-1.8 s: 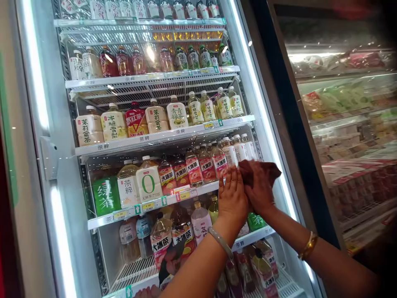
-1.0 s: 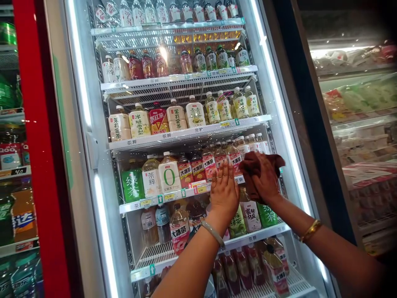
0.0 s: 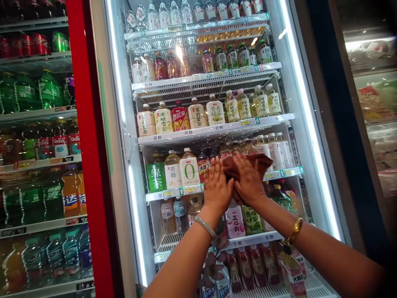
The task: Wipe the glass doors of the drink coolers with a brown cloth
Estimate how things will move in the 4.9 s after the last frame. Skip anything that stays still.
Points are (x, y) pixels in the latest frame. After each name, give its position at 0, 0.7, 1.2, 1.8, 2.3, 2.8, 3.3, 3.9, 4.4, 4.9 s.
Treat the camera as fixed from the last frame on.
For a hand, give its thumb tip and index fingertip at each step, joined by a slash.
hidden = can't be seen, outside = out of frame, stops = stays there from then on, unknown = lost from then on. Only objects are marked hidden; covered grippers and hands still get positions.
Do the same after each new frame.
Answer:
brown cloth: (244, 170) (233, 173) (230, 169) (217, 166) (208, 165) (196, 166) (189, 167) (177, 166) (173, 164) (173, 176)
left hand: (229, 178)/(220, 160) (216, 179)/(207, 161) (209, 181)/(202, 164) (200, 183)/(194, 166) (188, 185)/(181, 166) (180, 189)/(172, 170) (171, 190)/(160, 171) (161, 190)/(148, 173) (159, 193)/(145, 174) (162, 194)/(149, 174)
right hand: (238, 175)/(236, 154) (228, 180)/(222, 161) (222, 177)/(219, 156) (210, 173)/(206, 152) (196, 173)/(188, 160) (194, 167)/(185, 153) (185, 167)/(177, 154) (174, 171)/(165, 156) (171, 168)/(160, 156) (173, 178)/(159, 170)

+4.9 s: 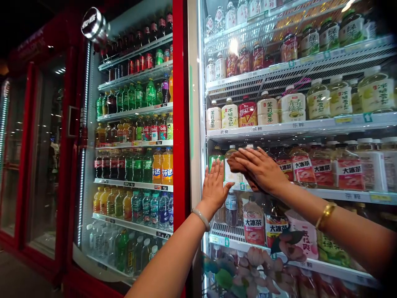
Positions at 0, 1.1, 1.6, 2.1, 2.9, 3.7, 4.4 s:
brown cloth: (246, 166) (245, 178) (232, 145) (222, 116) (241, 104) (296, 81) (329, 67)
left hand: (233, 181)/(222, 161) (233, 177)/(227, 158) (220, 164)/(219, 157) (218, 147)/(216, 133) (229, 112)/(224, 99) (283, 86)/(270, 77) (309, 92)/(293, 74)
right hand: (244, 169)/(233, 158) (245, 184)/(233, 171) unknown

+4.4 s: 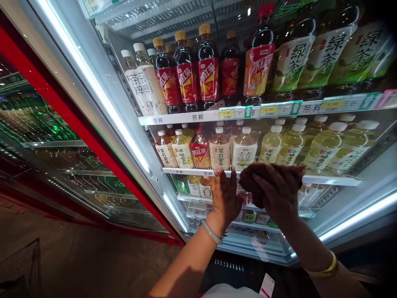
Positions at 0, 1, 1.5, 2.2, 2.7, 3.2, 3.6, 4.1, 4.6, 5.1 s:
brown cloth: (265, 181) (343, 190) (375, 182) outside outside outside outside outside outside outside
left hand: (244, 192)/(234, 173) (281, 190)/(277, 170) (335, 195)/(339, 170) (370, 187)/(373, 155) (379, 169)/outside outside unknown
right hand: (259, 189)/(253, 180) (326, 193)/(343, 179) unknown

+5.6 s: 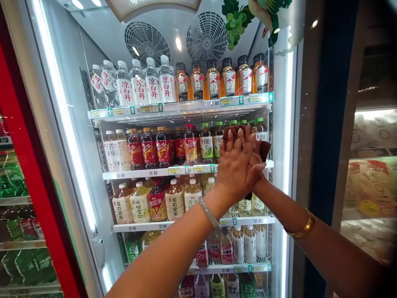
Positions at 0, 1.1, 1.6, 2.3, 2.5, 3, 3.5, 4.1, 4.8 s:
brown cloth: (247, 154) (192, 151) (187, 140) (202, 151) (198, 140) (208, 160) (192, 155) (172, 147) (182, 160)
left hand: (260, 160)/(252, 133) (205, 151)/(209, 136) (198, 144)/(198, 122) (208, 153)/(218, 140) (208, 148)/(211, 130) (211, 165)/(221, 152) (198, 158)/(206, 143) (175, 150)/(180, 134) (183, 165)/(191, 151)
right hand: (239, 152)/(242, 129) (222, 144)/(219, 123) (222, 145)/(220, 124) (221, 144)/(217, 125) (222, 144)/(217, 125) (222, 144)/(217, 126) (209, 143)/(206, 123) (196, 148)/(194, 127) (197, 149)/(194, 129)

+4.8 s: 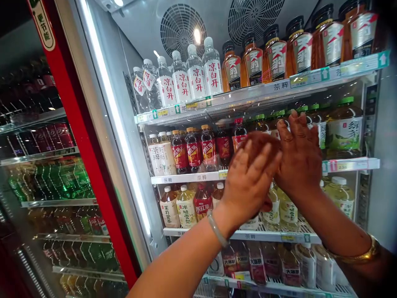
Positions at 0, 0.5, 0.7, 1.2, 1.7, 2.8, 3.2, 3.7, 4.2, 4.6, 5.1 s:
brown cloth: (259, 164) (259, 173) (235, 151) (232, 148) (228, 152) (209, 171) (206, 179) (207, 176) (189, 160) (199, 173) (167, 163)
left hand: (262, 171)/(276, 152) (266, 186)/(279, 169) (241, 156)/(247, 135) (238, 155)/(244, 135) (237, 157)/(239, 138) (219, 176)/(214, 156) (212, 180)/(218, 166) (210, 177)/(216, 166) (193, 161)/(197, 148) (202, 176)/(211, 164) (173, 163)/(171, 150)
right hand: (274, 148)/(279, 120) (275, 148)/(278, 121) (273, 149)/(279, 120) (273, 151)/(278, 121) (272, 151)/(280, 121) (224, 154)/(218, 132) (223, 154)/(218, 131) (223, 154)/(219, 131) (221, 155)/(218, 131) (223, 156)/(218, 133) (186, 156)/(175, 133)

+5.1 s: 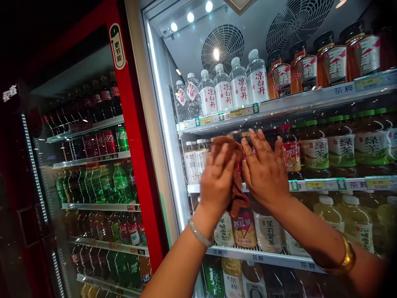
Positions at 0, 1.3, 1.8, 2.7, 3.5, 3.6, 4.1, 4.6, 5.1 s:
brown cloth: (228, 168) (196, 175) (184, 167) (183, 126) (177, 120) (181, 124) (198, 112) (230, 103) (286, 80)
left hand: (229, 169)/(239, 153) (203, 173)/(206, 158) (190, 164)/(191, 148) (161, 133)/(154, 112) (159, 102)/(159, 87) (159, 93)/(161, 77) (176, 91)/(171, 77) (197, 115)/(192, 92) (235, 108)/(230, 83)
right hand: (244, 161)/(242, 137) (239, 167)/(238, 143) (220, 171)/(214, 148) (177, 129)/(168, 116) (167, 111)/(163, 106) (171, 117)/(165, 103) (192, 106)/(174, 94) (224, 106)/(211, 97) (276, 86)/(265, 75)

